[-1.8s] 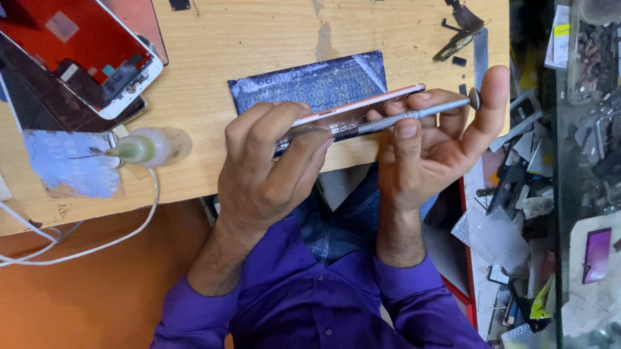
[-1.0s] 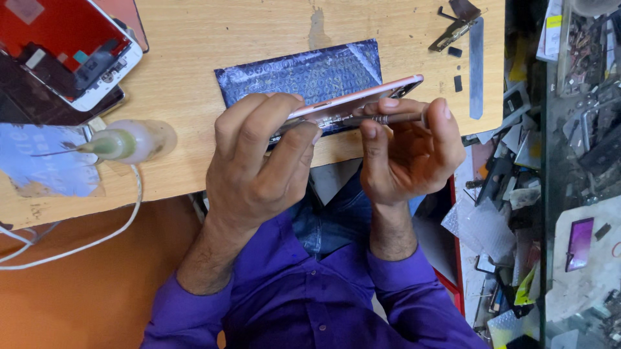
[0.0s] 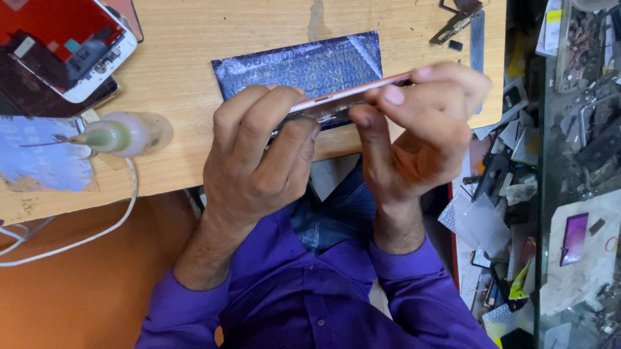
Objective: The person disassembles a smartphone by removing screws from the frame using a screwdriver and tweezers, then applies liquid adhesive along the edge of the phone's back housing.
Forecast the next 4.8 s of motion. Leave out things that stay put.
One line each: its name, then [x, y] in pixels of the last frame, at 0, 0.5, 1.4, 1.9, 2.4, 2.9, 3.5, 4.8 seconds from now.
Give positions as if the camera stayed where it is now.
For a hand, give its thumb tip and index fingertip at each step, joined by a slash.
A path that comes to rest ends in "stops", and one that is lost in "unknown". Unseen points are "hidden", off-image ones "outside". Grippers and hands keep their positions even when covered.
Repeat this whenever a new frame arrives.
rose gold phone back housing: [340, 103] [323, 108] [332, 106] [336, 104] [338, 104] [344, 104] [341, 125] [581, 58]
silver precision screwdriver: [374, 105] [357, 107] [368, 116] [373, 126] [415, 111] [512, 109] [444, 106] [557, 132]
left hand: [311, 123]/[311, 117] [304, 128]/[302, 123] [302, 129]/[300, 124] [308, 132]/[304, 123] [312, 127]/[308, 126] [315, 134]/[315, 122] [370, 72]/[368, 56] [407, 28]/[396, 25]
right hand: [355, 108]/[396, 96] [353, 102]/[361, 79] [355, 121]/[376, 110] [353, 127]/[427, 124] [396, 112]/[510, 92] [483, 105]/[566, 61] [391, 108]/[406, 96] [591, 108]/[570, 98]

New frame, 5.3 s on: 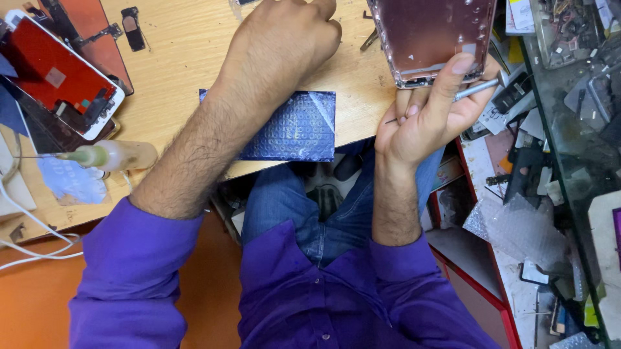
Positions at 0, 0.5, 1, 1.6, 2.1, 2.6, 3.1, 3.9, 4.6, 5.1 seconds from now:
rose gold phone back housing: [433, 27] [447, 30] [459, 31] [460, 37] [455, 38] [451, 39] [454, 38] [251, 119] stops
silver precision screwdriver: [458, 95] [462, 99] [469, 95] [470, 92] [470, 90] [464, 90] [466, 89] [331, 108] [437, 105] [411, 87]
left hand: [313, 41]/[311, 39] [310, 40]/[311, 36] [374, 46]/[360, 38] [345, 43]/[329, 27] [357, 43]/[340, 26] unknown
right hand: [467, 66]/[460, 63] [475, 70]/[461, 69] [481, 68]/[473, 59] [486, 65]/[476, 59] [483, 61]/[475, 54] [480, 61]/[470, 56] [479, 60]/[473, 55] [295, 101]/[307, 93] [458, 99]/[436, 79] [400, 90]/[454, 44]

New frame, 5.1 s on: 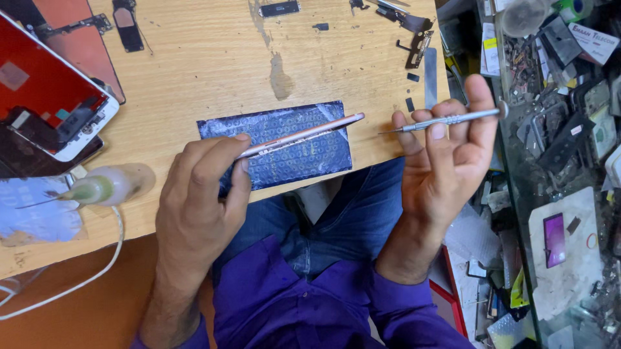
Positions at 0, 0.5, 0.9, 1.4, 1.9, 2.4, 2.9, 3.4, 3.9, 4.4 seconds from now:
rose gold phone back housing: [289, 139] [285, 132] [286, 129] [280, 130] [280, 130] [280, 134] [272, 149] [268, 152] [274, 144] [282, 139]
silver precision screwdriver: [441, 120] [345, 135] [326, 140] [328, 136] [309, 136] [298, 135] hidden hidden hidden [310, 155]
left hand: [247, 162]/[234, 140] [244, 156]/[229, 135] [247, 155]/[233, 133] [240, 159]/[231, 130] [240, 161]/[230, 132] [242, 162]/[229, 132] [254, 173]/[236, 137] [254, 172]/[236, 132] [244, 168]/[236, 123] [248, 172]/[249, 134]
right hand: [438, 124]/[481, 87] [320, 137]/[388, 136] [303, 144]/[361, 140] [306, 140]/[364, 134] [296, 146]/[332, 134] [292, 134]/[308, 126] [282, 144]/[294, 130] [289, 148]/[293, 134] [289, 151]/[295, 140] [303, 157]/[335, 143]

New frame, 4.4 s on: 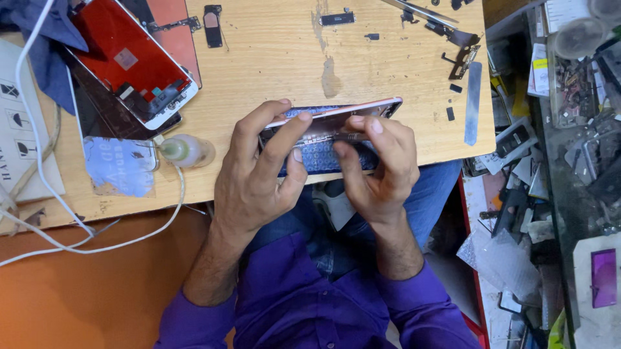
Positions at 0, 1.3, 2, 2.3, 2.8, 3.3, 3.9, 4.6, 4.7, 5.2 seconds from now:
rose gold phone back housing: [330, 123] [331, 120] [320, 125] [323, 124] [318, 123] [314, 122] [327, 121] [329, 117] [329, 116] [329, 131]
silver precision screwdriver: [354, 137] [347, 129] [321, 138] [326, 132] [323, 136] [327, 137] [345, 131] [364, 123] [372, 123] [422, 152]
left hand: [295, 151]/[303, 114] [298, 148]/[295, 138] [297, 146]/[294, 137] [299, 146]/[296, 136] [299, 143]/[294, 136] [298, 142]/[290, 137] [301, 143]/[293, 135] [308, 148]/[299, 139] [307, 148]/[300, 138] [304, 148]/[299, 143]
right hand: [347, 141]/[379, 125] [334, 134]/[373, 112] [320, 125]/[329, 111] [331, 121]/[337, 107] [326, 126]/[331, 110] [324, 121]/[328, 104] [335, 133]/[347, 115] [357, 123]/[423, 89] [373, 125]/[447, 92] [383, 134]/[401, 121]

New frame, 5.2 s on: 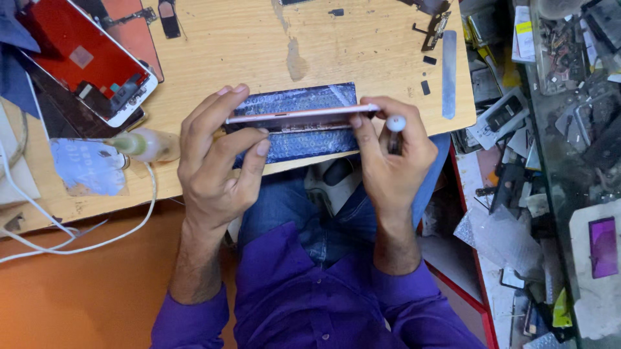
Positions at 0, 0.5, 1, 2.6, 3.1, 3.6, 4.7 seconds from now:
rose gold phone back housing: [301, 119] [319, 119] [318, 119] [285, 118] stops
silver precision screwdriver: [395, 134] [398, 149] [401, 145] [258, 189] [257, 153] [252, 159] [253, 159]
metal tweezers: hidden hidden hidden hidden hidden [418, 13] [366, 130]
left hand: [269, 138]/[262, 133] [381, 50]/[373, 50] [364, 30]/[357, 29] [229, 191]/[265, 177] [261, 154]/[256, 143] stops
right hand: [355, 118]/[371, 103] [369, 133]/[382, 113] [372, 129]/[386, 110] [321, 145]/[322, 139] unknown

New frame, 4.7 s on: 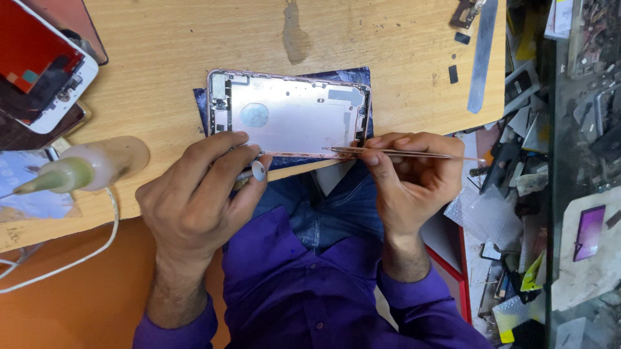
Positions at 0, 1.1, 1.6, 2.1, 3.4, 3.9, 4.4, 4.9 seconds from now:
silver precision screwdriver: [249, 174] [252, 176] [255, 175] [250, 209] [288, 269] [253, 220] [254, 199] [254, 194]
metal tweezers: [406, 153] [485, 12] [493, 63] [452, 143] [381, 213] [448, 159] [383, 165] [377, 163]
tiny silver metal bracket: [328, 149] [395, 30] [401, 51] stops
left hand: [260, 159]/[249, 155] [264, 161]/[251, 159] [260, 162]/[252, 156] [278, 172]/[265, 161] [311, 240]/[306, 240] [266, 193]/[252, 178] [270, 163]/[262, 154] [272, 159]/[262, 152]
right hand: [372, 147]/[406, 147] [446, 8]/outside [456, 46]/[495, 56] [437, 139]/[460, 124] [378, 218]/[396, 197] [419, 162]/[454, 148] [338, 160]/[375, 147] [336, 158]/[361, 148]

